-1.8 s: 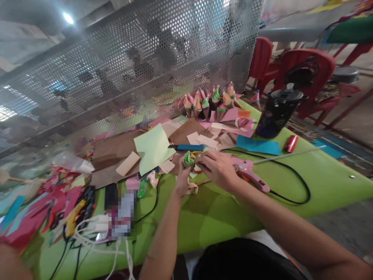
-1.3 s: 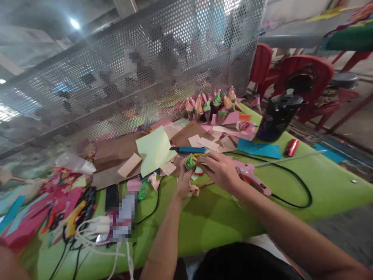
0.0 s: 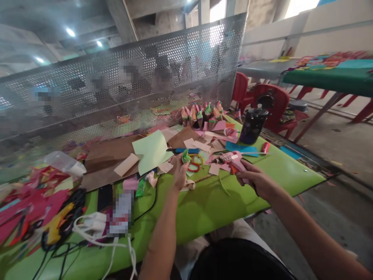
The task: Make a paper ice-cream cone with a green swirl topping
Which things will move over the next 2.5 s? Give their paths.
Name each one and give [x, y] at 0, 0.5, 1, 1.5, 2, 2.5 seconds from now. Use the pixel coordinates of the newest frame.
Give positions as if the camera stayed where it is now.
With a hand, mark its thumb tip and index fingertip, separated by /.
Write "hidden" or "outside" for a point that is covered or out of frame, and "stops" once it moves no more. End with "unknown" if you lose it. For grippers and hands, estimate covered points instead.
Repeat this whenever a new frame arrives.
pink hot glue gun: [234, 159] [224, 156] [219, 159] stops
right hand: [234, 173]/[233, 166] [219, 169]/[217, 168] [214, 170]/[217, 172] [213, 170]/[219, 173] [215, 169]/[228, 173] [215, 170]/[228, 174]

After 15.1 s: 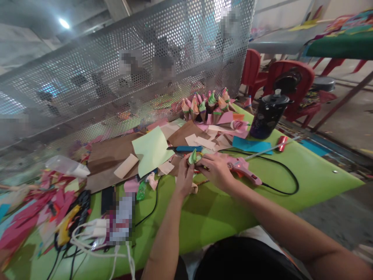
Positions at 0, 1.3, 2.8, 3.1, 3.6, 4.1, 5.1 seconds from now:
left hand: [193, 163]/[192, 155] [189, 165]/[191, 155] [186, 164]/[189, 154] stops

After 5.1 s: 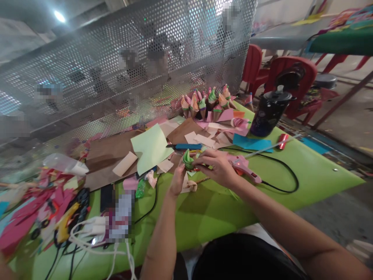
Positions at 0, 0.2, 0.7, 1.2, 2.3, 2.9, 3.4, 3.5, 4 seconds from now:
left hand: [186, 162]/[194, 156] [187, 162]/[195, 157] [187, 163]/[196, 161] [188, 161]/[198, 162] [190, 163]/[197, 165] [186, 161]/[198, 159] [189, 163]/[197, 160] [188, 163]/[197, 160] [182, 161]/[189, 156]
right hand: [196, 164]/[192, 167] [197, 165]/[193, 167] [196, 166]/[193, 169] [198, 166]/[194, 169] [198, 168]/[197, 171] [198, 163]/[198, 164] [197, 164]/[201, 166] [197, 164]/[201, 165] [198, 160]/[199, 163]

